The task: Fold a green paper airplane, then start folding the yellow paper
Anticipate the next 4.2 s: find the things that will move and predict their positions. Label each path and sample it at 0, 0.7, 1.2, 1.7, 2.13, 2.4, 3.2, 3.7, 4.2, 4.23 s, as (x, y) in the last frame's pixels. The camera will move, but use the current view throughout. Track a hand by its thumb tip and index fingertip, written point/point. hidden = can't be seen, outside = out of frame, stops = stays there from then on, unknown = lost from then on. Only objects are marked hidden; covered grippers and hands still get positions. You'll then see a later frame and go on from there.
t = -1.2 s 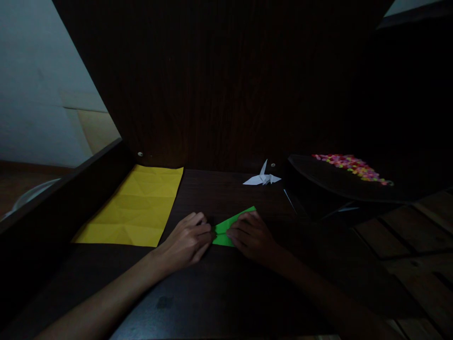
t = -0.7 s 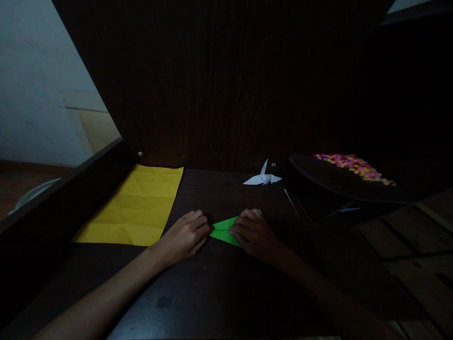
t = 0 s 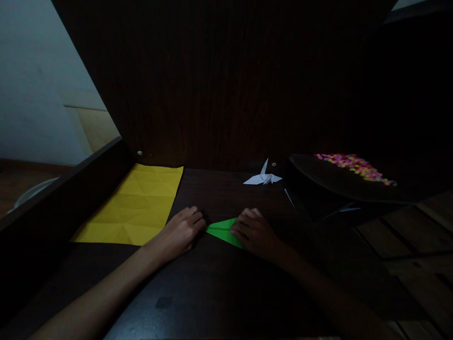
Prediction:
green paper airplane: (227, 230) (231, 224) (230, 222) (231, 224) (232, 221) (232, 211) (232, 213) (233, 212) (227, 225) (227, 226)
left hand: (195, 229)/(200, 231) (191, 218)/(193, 223) (186, 218)/(191, 224) (186, 219)/(191, 225) (185, 214)/(189, 222) (179, 207)/(186, 213) (177, 206)/(185, 209) (189, 210)/(192, 212) (211, 226)/(212, 227) (211, 226)/(213, 228)
right hand: (232, 231)/(232, 232) (238, 223)/(238, 227) (236, 223)/(235, 223) (236, 223)/(237, 227) (242, 220)/(236, 224) (244, 215)/(241, 215) (248, 214)/(247, 214) (251, 209)/(247, 210) (239, 220)/(236, 221) (238, 221)/(235, 222)

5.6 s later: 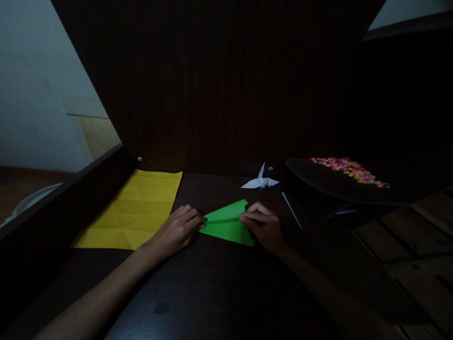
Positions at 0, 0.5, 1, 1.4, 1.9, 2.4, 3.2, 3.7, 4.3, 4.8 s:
green paper airplane: (228, 223) (228, 216) (224, 206) (201, 190) (199, 192) (189, 197) (181, 201) stops
left hand: (203, 225)/(205, 225) (197, 219)/(198, 223) (196, 215)/(197, 219) (201, 215)/(199, 215) (208, 225)/(206, 219) (209, 226)/(205, 230) (211, 228)/(208, 226) (207, 221)/(202, 225) stops
right hand: (241, 218)/(238, 218) (257, 209)/(247, 206) (261, 205)/(249, 205) (254, 206)/(244, 208) (235, 223)/(230, 226) (221, 249)/(222, 247) (228, 241)/(223, 243) (228, 236)/(224, 241) (228, 234)/(229, 233) (231, 232)/(232, 237)

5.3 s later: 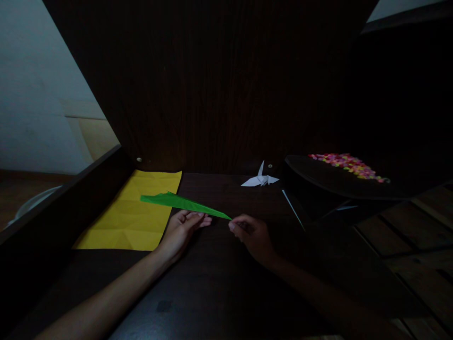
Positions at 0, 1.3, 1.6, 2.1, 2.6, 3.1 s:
green paper airplane: (179, 202) (173, 219) (174, 213) (183, 207) (179, 216) (204, 224)
left hand: (207, 214)/(204, 215) (220, 233)/(221, 240) (221, 233)/(221, 237) (210, 218)/(212, 222) (203, 230)/(198, 224) (214, 258)/(213, 258)
right hand: (230, 225)/(230, 227) (227, 232)/(229, 237) (227, 232)/(229, 239) (229, 226)/(232, 231) (230, 236)/(229, 228) (219, 245)/(222, 246)

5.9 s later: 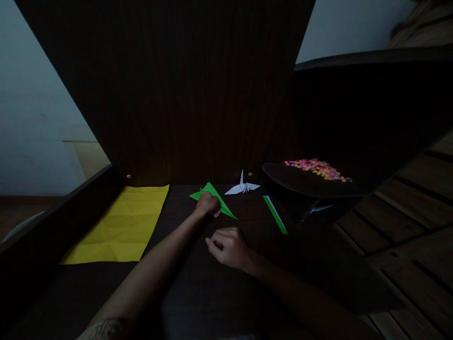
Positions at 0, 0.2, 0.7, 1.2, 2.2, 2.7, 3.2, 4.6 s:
green paper airplane: (216, 200) (219, 202) (218, 201) (219, 197) (200, 194) stops
creased yellow paper sheet: (122, 225) (122, 225) (122, 225) (122, 225) (122, 225) (122, 227) (132, 232) (178, 223)
left hand: (224, 207)/(221, 204) (222, 203)/(220, 198) (210, 199)/(214, 203) (211, 197)/(216, 198) (174, 181)/(179, 178) (157, 209)/(150, 201) (160, 212)/(153, 208) (166, 214)/(158, 194)
right hand: (209, 240)/(215, 251) (208, 240)/(214, 251) (207, 243)/(213, 253) (207, 243)/(213, 253) (207, 241)/(215, 252) (208, 238)/(217, 248) (192, 239)/(188, 237) (203, 209)/(203, 205)

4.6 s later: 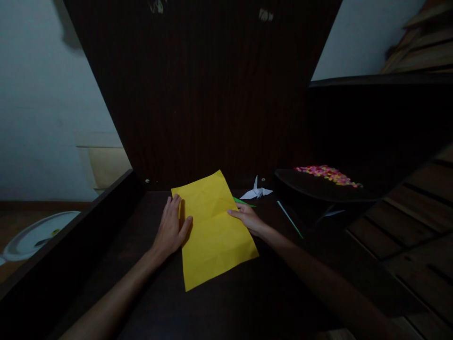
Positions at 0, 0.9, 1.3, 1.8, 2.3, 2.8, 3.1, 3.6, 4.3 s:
creased yellow paper sheet: (211, 225) (226, 223) (232, 237) (232, 242) (226, 242) (227, 243) stops
left hand: (190, 217)/(181, 198) (204, 222)/(203, 217) (196, 222)/(203, 222) (220, 246)/(222, 225) (225, 259)/(226, 228) (223, 264)/(225, 227) (223, 264)/(224, 228) (212, 267)/(212, 222) (198, 276)/(203, 219)
right hand: (227, 212)/(224, 208) (245, 217)/(240, 216) (253, 219)/(246, 219) (245, 236)/(236, 225) (224, 256)/(220, 229) (227, 267)/(224, 228) (230, 270)/(228, 226) (249, 269)/(239, 220) (265, 273)/(247, 218)

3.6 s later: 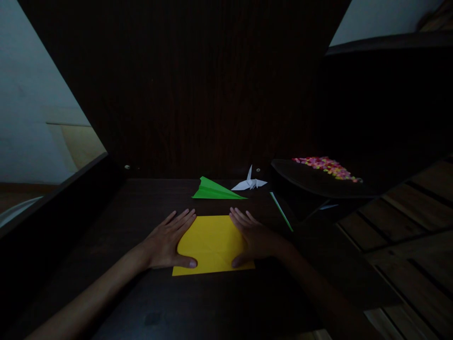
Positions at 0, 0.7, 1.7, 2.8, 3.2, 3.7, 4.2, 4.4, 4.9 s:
creased yellow paper sheet: (214, 244) (213, 244) (211, 247) (216, 240) (214, 223) (206, 226) (210, 231) (211, 223) (208, 232)
left hand: (193, 265)/(197, 216) (176, 275)/(187, 213) (197, 251)/(201, 224) (201, 244)/(191, 202) (197, 227)/(185, 198) (191, 226)/(195, 221) (188, 227)/(195, 222) (183, 219)/(191, 213) (198, 230)/(199, 215)
right hand: (233, 266)/(227, 214) (249, 270)/(236, 212) (222, 249)/(216, 226) (230, 223)/(228, 210) (235, 217)/(236, 209) (239, 219)/(235, 216) (238, 227)/(230, 221) (239, 219)/(230, 216) (227, 222)/(227, 206)

